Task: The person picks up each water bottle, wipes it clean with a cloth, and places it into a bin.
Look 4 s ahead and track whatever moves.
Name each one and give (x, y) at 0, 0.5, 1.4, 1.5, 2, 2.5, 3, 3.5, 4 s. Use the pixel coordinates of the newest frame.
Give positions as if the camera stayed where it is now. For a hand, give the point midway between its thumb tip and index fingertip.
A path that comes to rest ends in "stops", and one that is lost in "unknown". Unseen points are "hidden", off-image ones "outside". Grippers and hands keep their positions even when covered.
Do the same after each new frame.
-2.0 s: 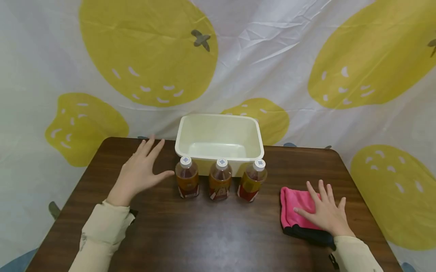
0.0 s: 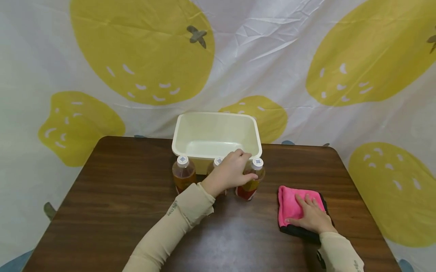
pink and black cloth: (302, 212) (302, 212) (301, 214) (301, 215) (297, 216) (293, 214) (288, 199) (271, 189) (268, 191)
right hand: (289, 204) (289, 204) (288, 206) (288, 207) (288, 209) (291, 203) (287, 187) (270, 177) (268, 178)

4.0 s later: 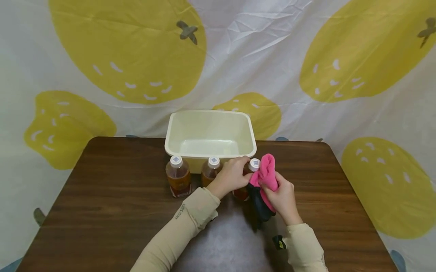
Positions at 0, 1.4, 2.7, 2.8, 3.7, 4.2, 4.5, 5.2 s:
pink and black cloth: (264, 188) (263, 188) (263, 195) (260, 201) (261, 207) (276, 193) (272, 189) (270, 188)
right hand: (263, 176) (263, 176) (264, 183) (262, 188) (260, 193) (273, 182) (269, 177) (266, 176)

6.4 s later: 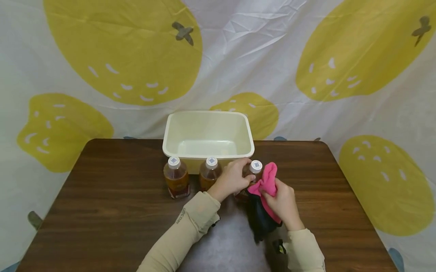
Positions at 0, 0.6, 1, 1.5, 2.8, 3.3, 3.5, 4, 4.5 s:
pink and black cloth: (265, 197) (264, 200) (260, 211) (269, 191) (259, 211) (262, 211) (267, 209) (277, 192) (272, 187)
right hand: (264, 185) (264, 188) (260, 197) (265, 180) (259, 198) (261, 196) (266, 194) (272, 181) (266, 176)

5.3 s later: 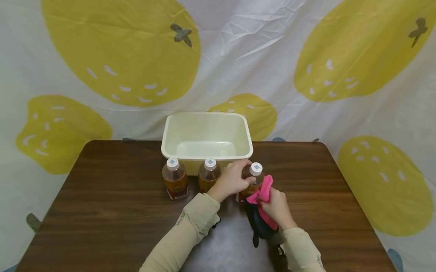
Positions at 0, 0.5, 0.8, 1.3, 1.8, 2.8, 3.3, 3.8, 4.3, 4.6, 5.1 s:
pink and black cloth: (262, 207) (269, 198) (268, 191) (261, 213) (269, 192) (263, 213) (266, 213) (276, 191) (271, 188) (270, 193) (263, 214)
right hand: (262, 194) (265, 186) (264, 180) (260, 199) (266, 182) (261, 199) (263, 199) (272, 182) (266, 179) (267, 184) (262, 200)

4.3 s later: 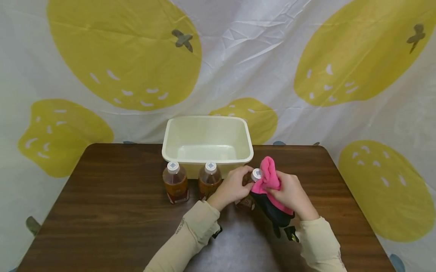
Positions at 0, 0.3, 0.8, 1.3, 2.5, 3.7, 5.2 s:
pink and black cloth: (271, 192) (270, 197) (263, 218) (269, 194) (269, 195) (266, 210) (292, 217)
right hand: (267, 182) (268, 187) (262, 203) (267, 185) (266, 184) (265, 196) (289, 208)

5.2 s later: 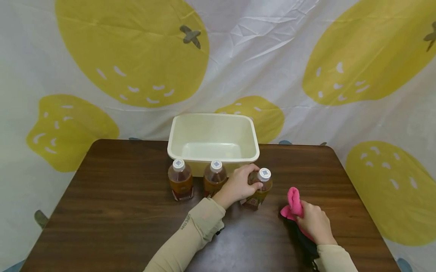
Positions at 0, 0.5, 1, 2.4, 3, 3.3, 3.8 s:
right hand: (295, 208) (286, 206) (288, 202) (263, 156) (254, 158) stops

